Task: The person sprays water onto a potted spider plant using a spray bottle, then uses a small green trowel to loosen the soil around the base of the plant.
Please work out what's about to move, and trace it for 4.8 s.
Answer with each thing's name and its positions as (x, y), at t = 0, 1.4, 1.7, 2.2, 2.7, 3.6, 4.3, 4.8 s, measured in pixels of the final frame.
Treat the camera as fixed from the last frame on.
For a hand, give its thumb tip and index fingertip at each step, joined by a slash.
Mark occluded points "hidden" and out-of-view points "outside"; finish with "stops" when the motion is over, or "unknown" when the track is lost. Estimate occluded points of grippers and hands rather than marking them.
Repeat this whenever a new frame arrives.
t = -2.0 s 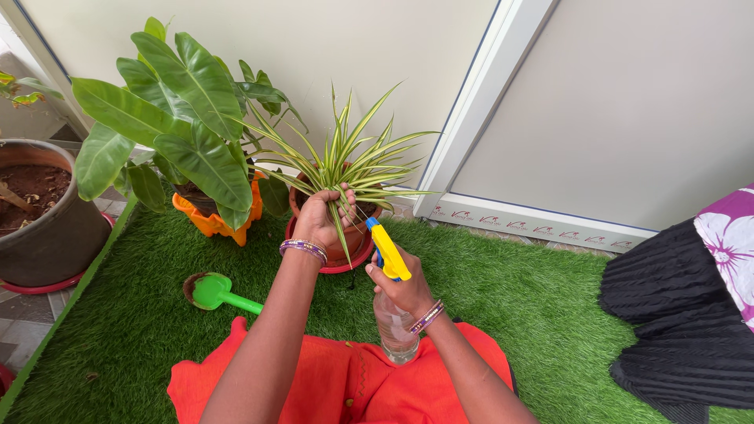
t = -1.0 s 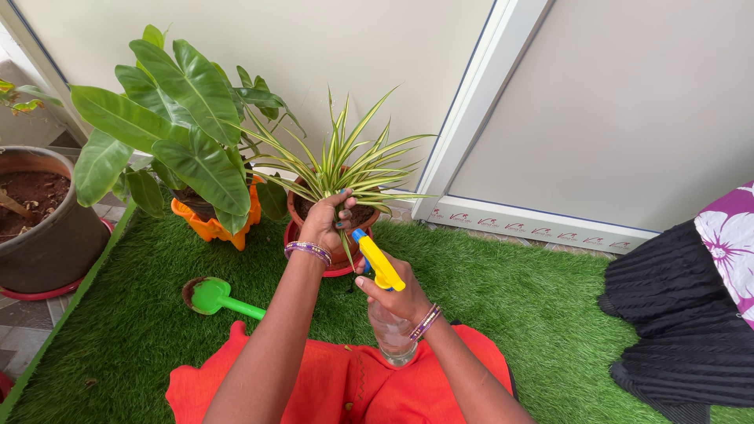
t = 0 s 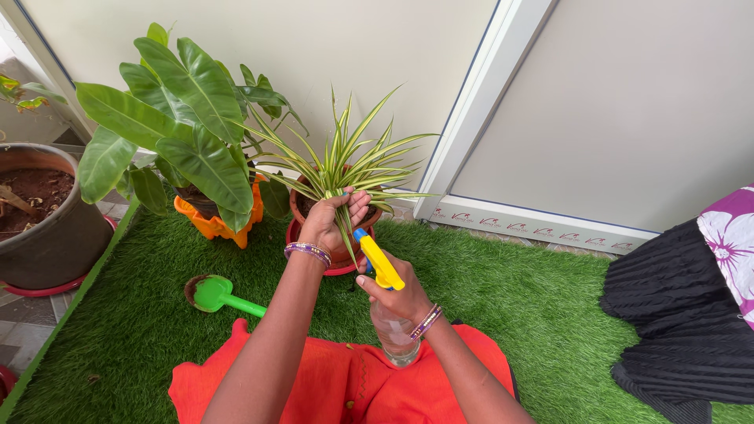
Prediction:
clear spray bottle with yellow and blue trigger: (388, 300) (394, 294) (395, 290) (390, 297) (393, 292) (403, 290) (394, 300) (398, 306)
left hand: (346, 195)/(352, 188) (347, 195)/(351, 192) (347, 194)/(354, 195) (345, 194)/(353, 190) (346, 193)/(356, 191) (346, 192)/(355, 191) (345, 192)/(358, 193) (324, 199)/(332, 197)
right hand: (359, 279)/(361, 260) (371, 267)/(376, 253) (373, 266)/(378, 249) (367, 274)/(371, 247) (372, 266)/(377, 251) (386, 258)/(392, 251) (372, 273)/(374, 255) (373, 279)/(376, 256)

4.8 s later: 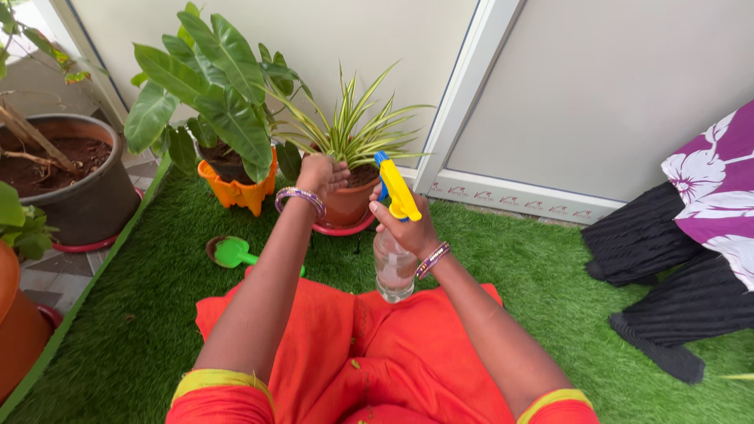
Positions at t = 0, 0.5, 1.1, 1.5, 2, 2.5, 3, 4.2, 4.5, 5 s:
clear spray bottle with yellow and blue trigger: (395, 231) (371, 232) (337, 215) (335, 224) (326, 224) (316, 222) (297, 222) (314, 211) (323, 207) (327, 206)
left hand: (331, 161)/(339, 160) (319, 161)/(317, 155) (300, 168)/(304, 165) (296, 155)/(301, 155) (238, 172)/(253, 173) (244, 175)/(255, 176) (244, 181)/(253, 181) (246, 185)/(251, 186) (244, 194)/(249, 194) (252, 199)/(255, 201)
right hand: (374, 207)/(376, 190) (349, 207)/(351, 196) (318, 188)/(322, 177) (313, 206)/(318, 191) (305, 210)/(307, 193) (301, 211)/(308, 192) (277, 206)/(278, 190) (296, 195)/(304, 181) (310, 199)/(319, 174) (319, 202)/(334, 192)

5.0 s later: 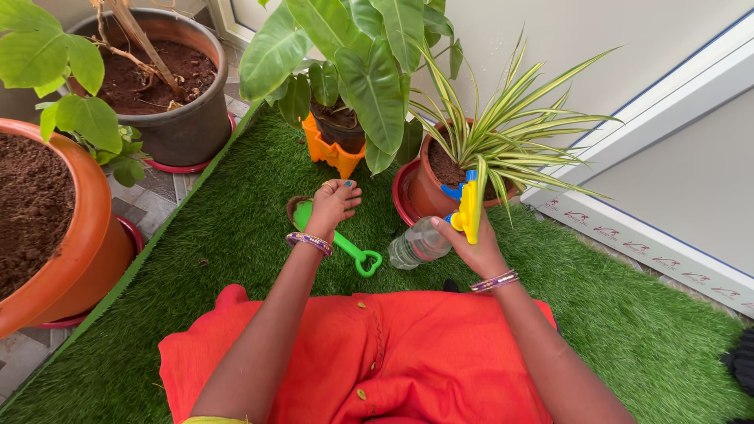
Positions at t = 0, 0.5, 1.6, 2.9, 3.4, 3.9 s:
clear spray bottle with yellow and blue trigger: (442, 230) (421, 218) (298, 172) (230, 170) stops
left hand: (351, 184)/(353, 185) (358, 196)/(358, 190) (304, 187)/(292, 156) (240, 179)/(218, 161) (259, 192)/(248, 204) (283, 197)/(270, 204)
right hand: (436, 225)/(455, 214) (415, 220)/(427, 203) (284, 182)/(295, 158) (215, 180)/(225, 155) (239, 188)/(244, 147) (258, 187)/(261, 158)

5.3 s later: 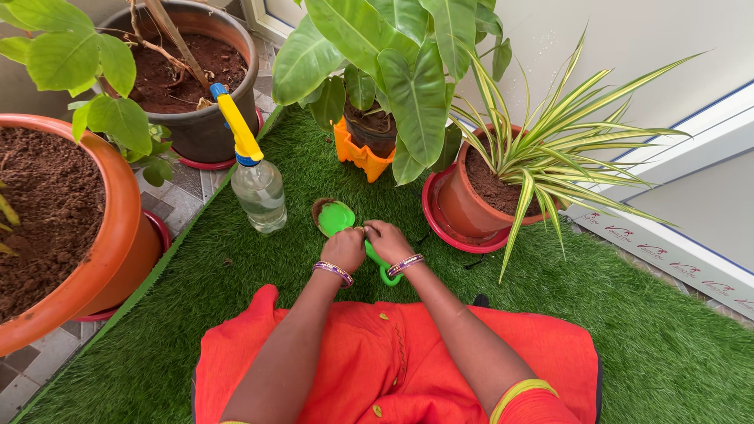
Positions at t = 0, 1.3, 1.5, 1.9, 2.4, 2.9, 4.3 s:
small green plastic trowel: (360, 239) (360, 239) (361, 238) (370, 230) (385, 214) (393, 209) (386, 196)
left hand: (361, 237)/(358, 238) (364, 244)/(364, 240) (364, 242)/(364, 237) (369, 229)/(373, 216) (380, 220)/(386, 199) (386, 214)/(392, 191) (377, 205)/(375, 176)
right hand: (367, 228)/(366, 223) (370, 251)/(368, 238) (371, 248)/(370, 236) (376, 241)/(379, 233) (389, 230)/(396, 212) (404, 236)/(408, 208) (389, 200)/(394, 184)

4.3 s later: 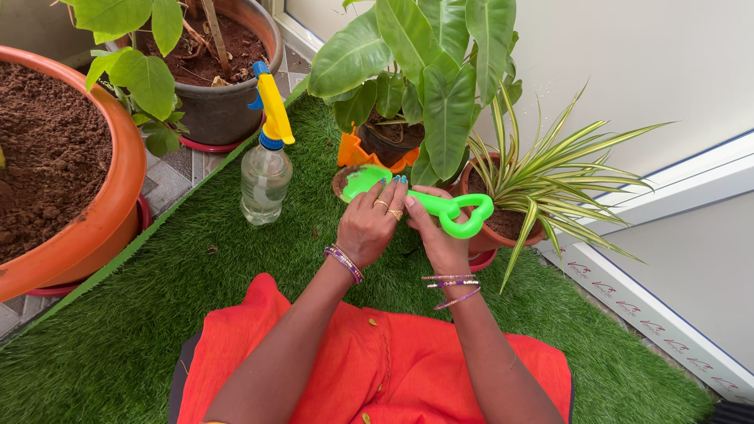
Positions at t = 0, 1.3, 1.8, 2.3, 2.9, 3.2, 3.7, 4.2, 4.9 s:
small green plastic trowel: (415, 198) (413, 132) (411, 119) (416, 131) (416, 138) (422, 140) (432, 149) (436, 145) (440, 149)
left hand: (398, 207)/(401, 179) (396, 205)/(397, 186) (396, 207)/(397, 187) (405, 195)/(399, 168) (455, 187)/(446, 145) (454, 188)/(453, 148) (462, 210)/(457, 163) (467, 215)/(458, 164) (461, 218)/(458, 162)
right hand: (410, 203)/(415, 190) (405, 143)/(408, 128) (404, 127)/(407, 113) (408, 140)/(410, 125) (429, 159)/(420, 141) (422, 155)/(417, 138) (434, 170)/(426, 143) (441, 167)/(433, 141) (443, 166)/(437, 140)

